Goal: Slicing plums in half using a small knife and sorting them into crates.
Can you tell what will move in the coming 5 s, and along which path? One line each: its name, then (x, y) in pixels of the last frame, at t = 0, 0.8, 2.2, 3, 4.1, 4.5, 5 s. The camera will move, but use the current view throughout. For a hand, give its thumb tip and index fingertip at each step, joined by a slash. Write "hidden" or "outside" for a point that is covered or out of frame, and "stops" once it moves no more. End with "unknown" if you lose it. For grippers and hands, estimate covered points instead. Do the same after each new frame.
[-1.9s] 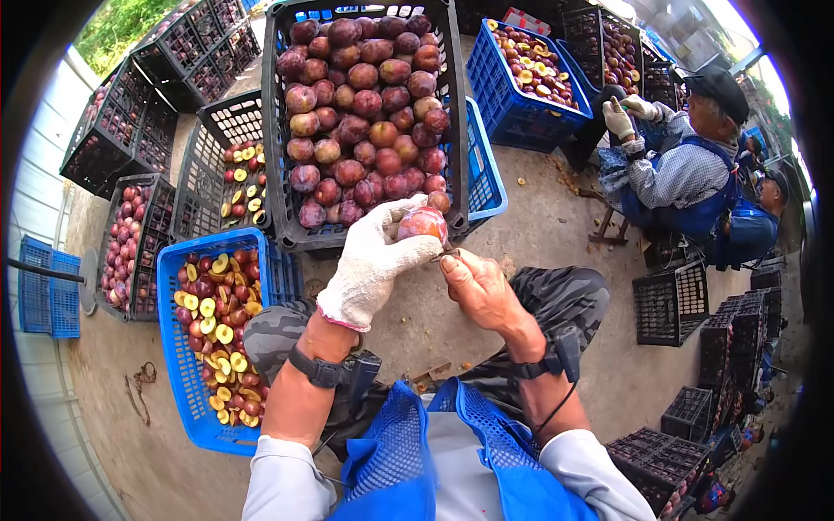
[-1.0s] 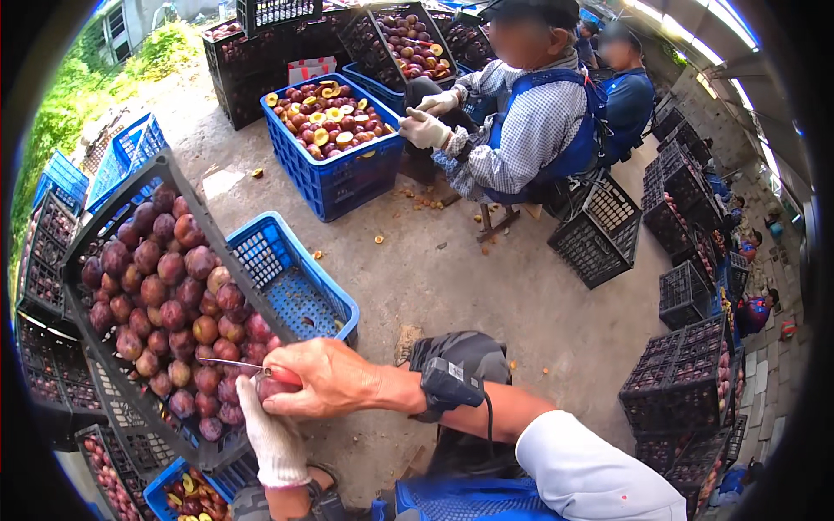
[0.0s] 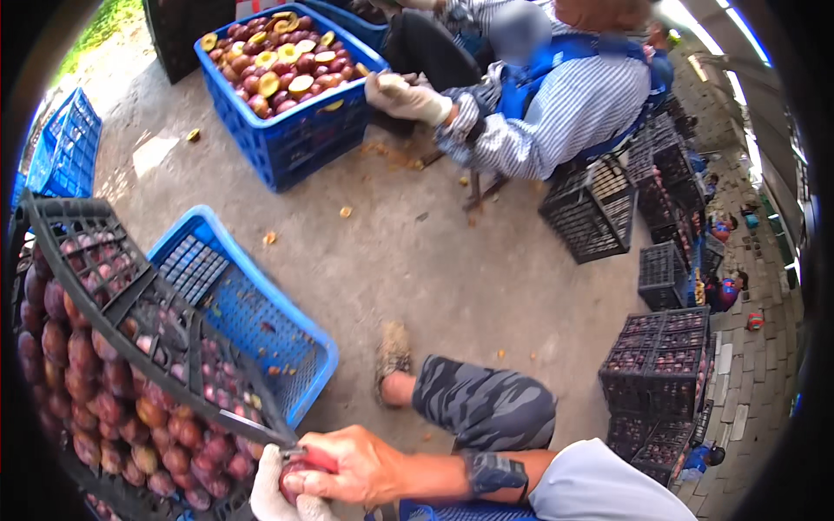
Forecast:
small red-handled knife: (289, 449) (251, 453) outside (113, 428) (266, 359) (233, 515) (233, 491)
red plum: (294, 479) (265, 486) hidden hidden hidden hidden hidden
bright red plum: hidden hidden hidden (129, 448) (184, 464) (223, 499) (227, 487)
left hand: (315, 491)/(267, 450) (258, 463)/(248, 452) outside (139, 487)/(148, 454) (143, 459)/(161, 425) (174, 493)/(200, 463) (178, 481)/(195, 451)
right hand: (293, 480)/(311, 469) (247, 490)/(254, 466) outside (139, 471)/(140, 438) (271, 389)/(281, 362) outside/(244, 512) (243, 513)/(252, 502)

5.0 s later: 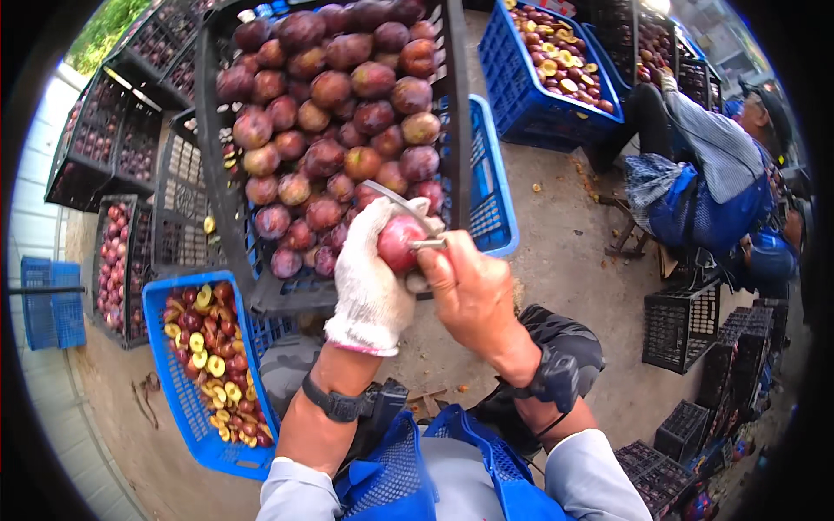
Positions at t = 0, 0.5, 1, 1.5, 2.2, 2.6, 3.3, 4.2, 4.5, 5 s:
small red-handled knife: (429, 238) (444, 229) (458, 221) (470, 214) (461, 245) (454, 242) (450, 233) (435, 282) (427, 351) (425, 216)
bright red plum: (404, 242) (356, 271) (363, 258) (371, 243) (442, 212) (443, 208) (436, 209) (415, 274) (407, 362) (397, 234)
left hand: (370, 205)/(408, 201) (366, 238)/(372, 228) (357, 228)/(380, 232) (339, 220)/(375, 221) (412, 200)/(442, 182) (415, 195)/(438, 180) (412, 203)/(431, 180) (424, 300)/(420, 248) (412, 385)/(420, 341) (381, 256)/(373, 228)
right hand: (413, 261)/(426, 261) (398, 296)/(405, 299) (385, 279)/(404, 285) (474, 225)/(473, 226) (457, 263)/(461, 269) (449, 253)/(455, 256) (455, 248)/(447, 256) (447, 295)/(448, 300) (432, 351)/(444, 349) (390, 259)/(395, 223)

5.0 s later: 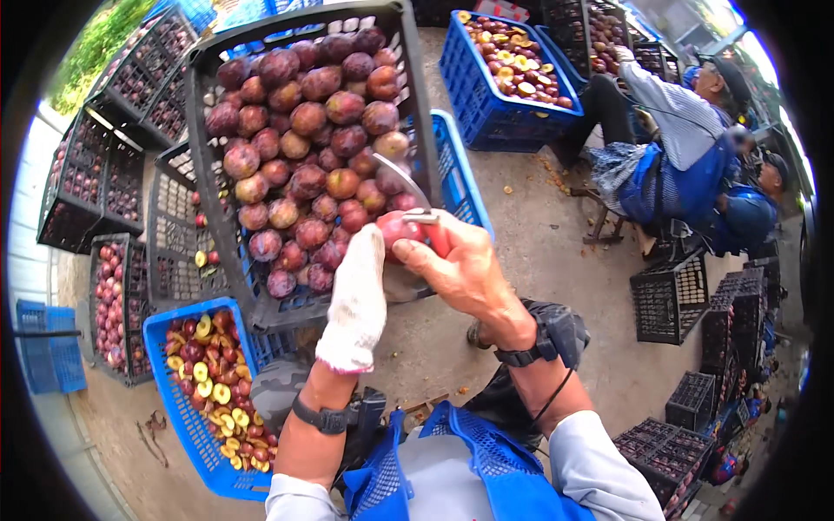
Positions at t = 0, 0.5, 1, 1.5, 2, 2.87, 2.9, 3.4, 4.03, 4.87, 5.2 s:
small red-handled knife: (422, 215) (406, 225) (438, 243) (418, 233) (285, 68) (409, 253) (411, 264) (361, 286) (369, 276) (359, 307) (352, 302)
bright red plum: (399, 232) (385, 252) (424, 258) (265, 287) (135, 286) hidden hidden hidden hidden hidden hidden
purple-red plum: hidden hidden hidden hidden hidden (321, 285) (320, 287) (345, 277) (349, 274) (312, 281) (317, 279)
left hand: (385, 256)/(375, 232) (386, 249)/(377, 240) (404, 237)/(429, 233) (235, 263)/(280, 255) (176, 295)/(186, 272) (279, 259)/(327, 240) (278, 259)/(328, 243) (307, 249)/(337, 239) (315, 254)/(342, 235) (271, 260)/(310, 239) (269, 260)/(312, 238)
right hand: (395, 253)/(395, 224) (376, 248)/(382, 242) (414, 259)/(431, 250) (412, 241)/(397, 265) (272, 110)/(287, 112) (396, 271)/(398, 268) (411, 280)/(410, 279) (363, 305)/(377, 299) (362, 292)/(378, 296) (357, 327)/(370, 335) (349, 326)/(366, 329)

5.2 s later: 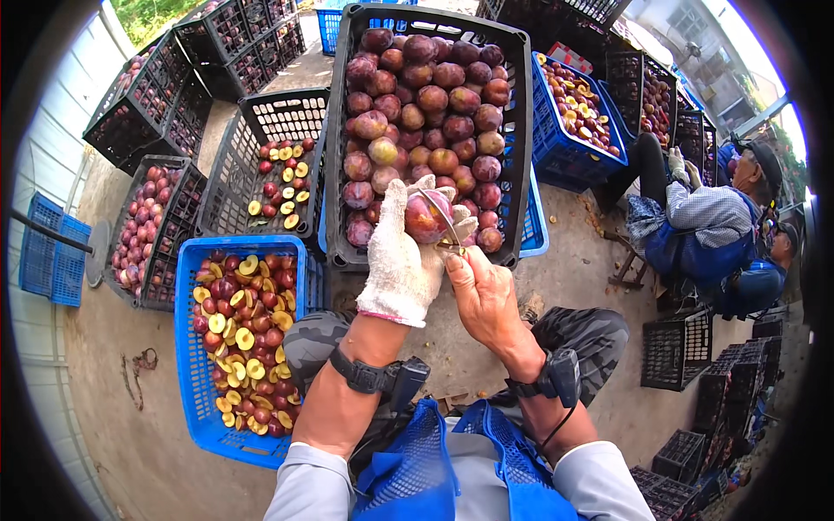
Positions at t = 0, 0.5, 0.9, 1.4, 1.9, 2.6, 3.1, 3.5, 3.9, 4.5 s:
small red-handled knife: (456, 241) (446, 225) (464, 227) (470, 266) (462, 302) (496, 221) (409, 220) (515, 192) (365, 43) (416, 137)
purple-red plum: (427, 215) (431, 209) (440, 204) (452, 239) (443, 313) (471, 251) (404, 237) (446, 226) (300, 96) hidden
left hand: (392, 184)/(431, 181) (416, 175)/(407, 155) (431, 200)/(440, 177) (455, 236)/(453, 208) (451, 334)/(467, 267) (463, 229)/(460, 214) (384, 223)/(406, 229) (392, 195)/(439, 212) (267, 213)/(305, 198) (335, 198)/(362, 193)
right hand: (450, 260)/(459, 270) (444, 242)/(445, 244) (470, 235)/(471, 260) (468, 269)/(456, 301) (466, 315)/(488, 311) (477, 230)/(462, 233) (396, 238)/(420, 225) (511, 194)/(472, 212) (347, 58)/(357, 72) (391, 159)/(395, 156)

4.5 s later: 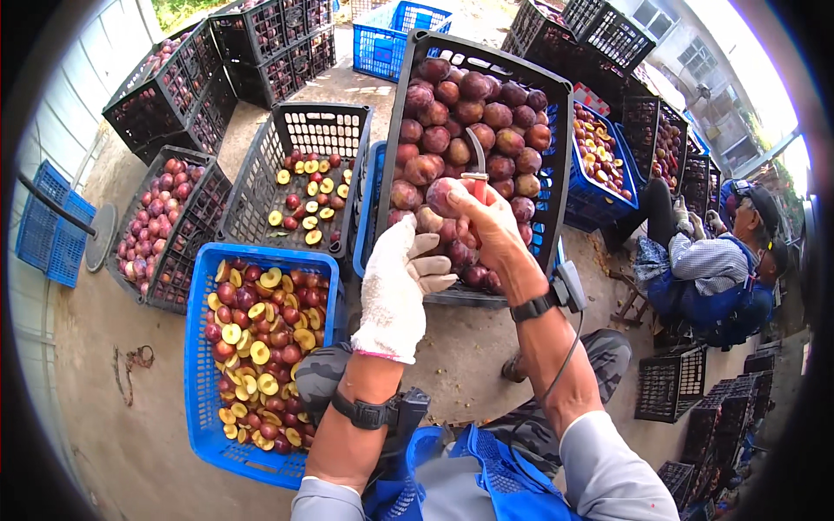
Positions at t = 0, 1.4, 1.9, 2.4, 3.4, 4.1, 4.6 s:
small red-handled knife: (476, 175) (499, 272) (518, 243) (484, 292) (529, 237) (535, 249) (570, 262)
yellow-red plum: (446, 197) (478, 279) (448, 261) (467, 269) (530, 216) (543, 226) (567, 242)
left hand: (398, 224)/(420, 222) (457, 237)/(486, 231) (410, 221)/(463, 235) (423, 224)/(481, 241) (519, 200)/(528, 206) (531, 209)/(539, 206) (558, 230)/(554, 221)
right hand: (452, 193)/(451, 189) (502, 286)/(497, 316) (512, 262)/(519, 266) (482, 310)/(488, 303) (534, 246)/(528, 252) (540, 259)/(534, 263) (570, 272)/(567, 282)

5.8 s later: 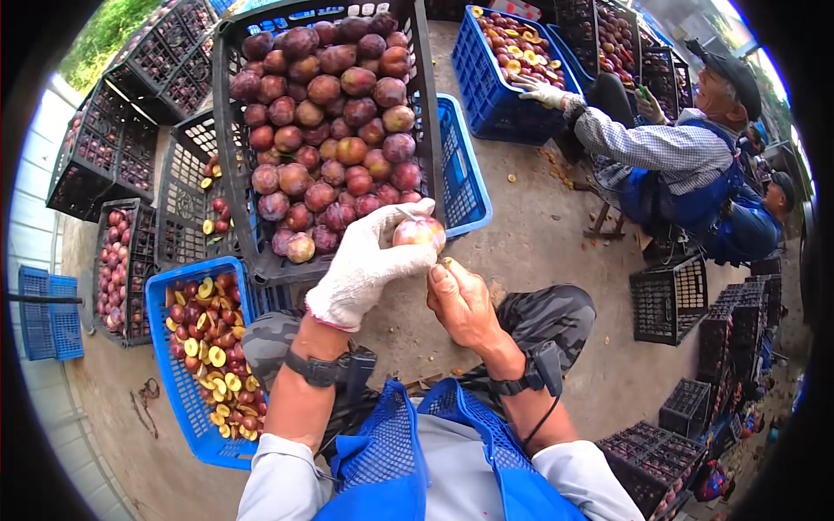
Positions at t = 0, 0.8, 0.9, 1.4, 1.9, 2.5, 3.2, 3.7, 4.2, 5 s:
small red-handled knife: (440, 262) (454, 265) (443, 242) (448, 249) (499, 171) (441, 176) (441, 183) (425, 174) (492, 158) (309, 89)
yellow-red plum: (418, 236) (431, 263) (422, 231) (425, 245) (409, 216) (421, 192) (425, 201) (400, 200) (435, 208) (144, 234)
left hand: (431, 244)/(429, 211) (435, 278)/(433, 239) (422, 236)/(423, 209) (434, 264)/(431, 223) (381, 195)/(423, 203) (420, 189)/(411, 172) (406, 200)/(419, 203) (392, 195)/(390, 189) (406, 190)/(435, 205) (171, 278)/(194, 250)
right hand: (437, 268)/(432, 292) (458, 284)/(476, 289) (448, 258)/(455, 267) (456, 262)/(471, 272) (485, 199)/(505, 192) (424, 184)/(413, 191) (428, 196)/(436, 209) (389, 189)/(394, 196) (469, 178)/(447, 192) (305, 114)/(323, 113)

